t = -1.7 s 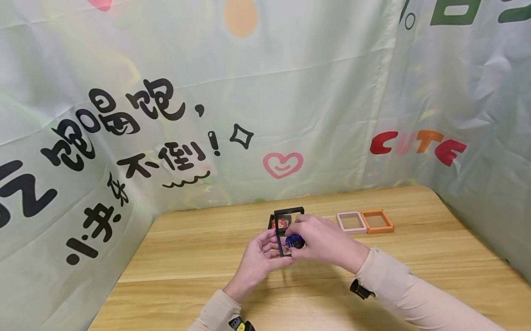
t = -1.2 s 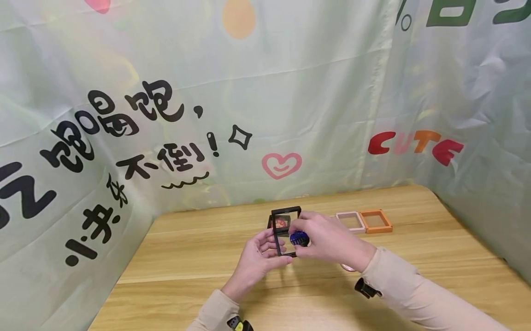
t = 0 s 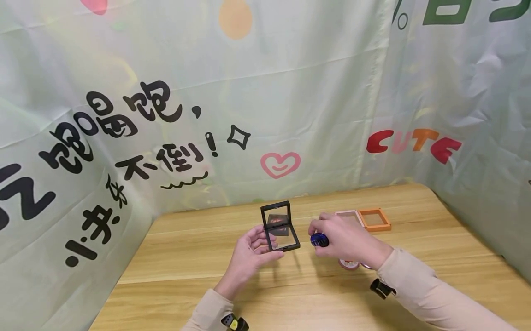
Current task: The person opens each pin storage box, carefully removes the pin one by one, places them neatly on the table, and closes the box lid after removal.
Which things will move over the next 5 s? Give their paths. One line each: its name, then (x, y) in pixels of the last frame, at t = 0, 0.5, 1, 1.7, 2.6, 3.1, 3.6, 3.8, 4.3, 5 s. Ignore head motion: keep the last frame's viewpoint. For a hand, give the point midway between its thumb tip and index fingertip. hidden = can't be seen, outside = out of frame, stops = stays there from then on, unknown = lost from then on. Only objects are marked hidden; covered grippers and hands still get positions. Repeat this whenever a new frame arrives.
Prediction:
round blue pin: (319, 240) (327, 251) (327, 255) (328, 256) (330, 260) stops
black square pin box: (280, 227) (280, 228) (282, 229) (285, 230) (286, 231) (291, 236) (296, 241) (297, 243) stops
left hand: (281, 240) (281, 240) (283, 241) (285, 241) (287, 243) (292, 247) (296, 252) (295, 251) stops
right hand: (319, 244) (327, 257) (329, 262) (328, 263) (324, 246) (314, 215) (305, 220) (306, 226) (303, 231) (300, 242)

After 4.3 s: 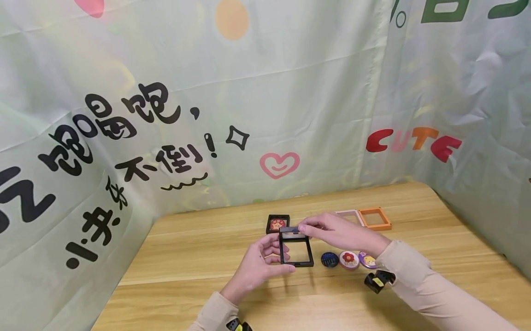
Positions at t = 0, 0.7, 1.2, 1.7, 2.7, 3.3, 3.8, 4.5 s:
black square pin box: (295, 246) (294, 247) (294, 247) (295, 246) (301, 239) (309, 227) (323, 222) (324, 224)
left hand: (295, 251) (292, 249) (293, 249) (294, 249) (299, 240) (299, 238) (299, 241) (298, 243)
right hand: (302, 231) (300, 243) (298, 246) (299, 247) (304, 244) (312, 228) (326, 224) (327, 225)

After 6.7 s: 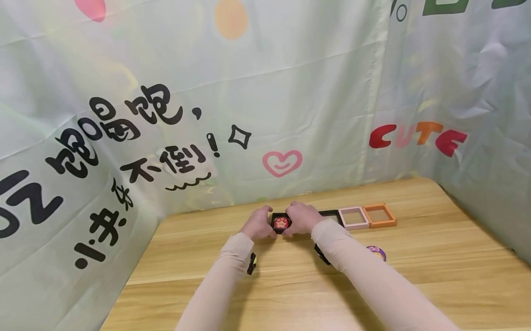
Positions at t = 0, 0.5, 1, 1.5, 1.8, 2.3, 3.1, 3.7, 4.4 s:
black square pin box: (281, 222) (281, 223) (281, 227) (281, 228) (282, 228) (282, 229) (283, 230) (283, 231) (288, 237)
round red star pin: (281, 222) (281, 223) (282, 227) (282, 228) (282, 228) (282, 228) (283, 229) (283, 230) (287, 236)
left hand: (280, 224) (281, 227) (282, 231) (282, 233) (282, 233) (282, 232) (282, 233) (282, 234) (287, 241)
right hand: (290, 229) (290, 229) (290, 231) (291, 233) (291, 233) (291, 233) (291, 235) (291, 236) (298, 243)

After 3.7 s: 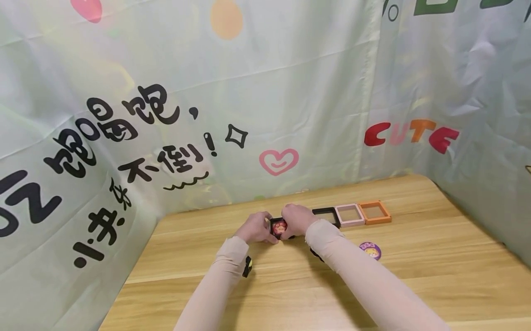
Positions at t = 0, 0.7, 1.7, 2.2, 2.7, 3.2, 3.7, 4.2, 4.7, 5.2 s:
black square pin box: (280, 228) (285, 234) (290, 237) (292, 245) (294, 249) stops
round red star pin: (280, 227) (284, 233) (290, 237) (291, 245) (294, 249) (295, 250) (296, 252) (295, 253) (294, 250) (291, 249)
left hand: (279, 232) (284, 238) (289, 239) (295, 250) (298, 254) (300, 255) (300, 257) (301, 256) (299, 256) (297, 252)
right hand: (288, 233) (295, 240) (298, 241) (300, 248) (301, 254) (305, 258) (310, 261) (310, 262) (307, 259) (299, 250)

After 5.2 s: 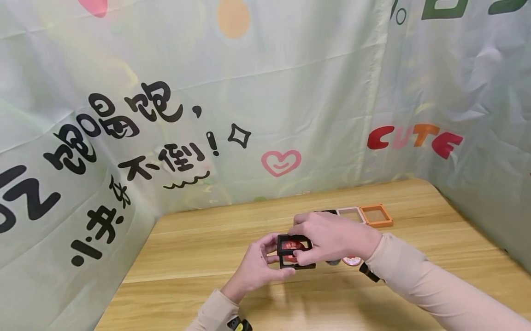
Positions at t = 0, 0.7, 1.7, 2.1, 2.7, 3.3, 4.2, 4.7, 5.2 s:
black square pin box: (296, 252) (296, 250) (296, 245) (297, 242) (293, 238) (288, 232) (284, 229) stops
round red star pin: (293, 251) (295, 251) (296, 254) (296, 251) (292, 246) (288, 242) stops
left hand: (299, 255) (299, 255) (300, 256) (299, 255) (294, 253) (290, 247) stops
right hand: (301, 253) (299, 236) (299, 227) (300, 225) (301, 213) (305, 226) (288, 242) (286, 245) (285, 246)

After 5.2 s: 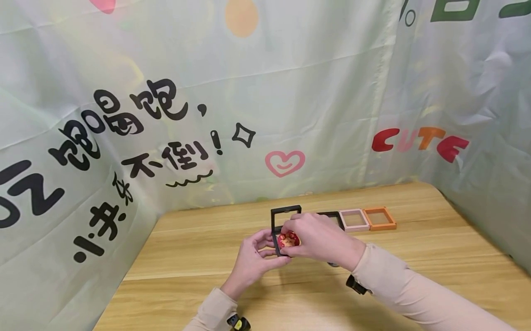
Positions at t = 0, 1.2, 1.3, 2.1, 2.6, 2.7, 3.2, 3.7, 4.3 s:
black square pin box: (286, 231) (282, 228) (281, 228) (276, 225) (278, 226) (279, 227) (281, 228) (282, 229) (290, 232)
round red star pin: (289, 240) (301, 233) (303, 232) (312, 244) (313, 253) (313, 254) (313, 256) stops
left hand: (291, 246) (285, 245) (283, 245) (278, 243) (280, 244) (280, 245) (283, 246) (284, 246) (291, 247)
right hand: (288, 247) (298, 238) (301, 237) (310, 247) (314, 258) (314, 259) (317, 263) (314, 238) (304, 215)

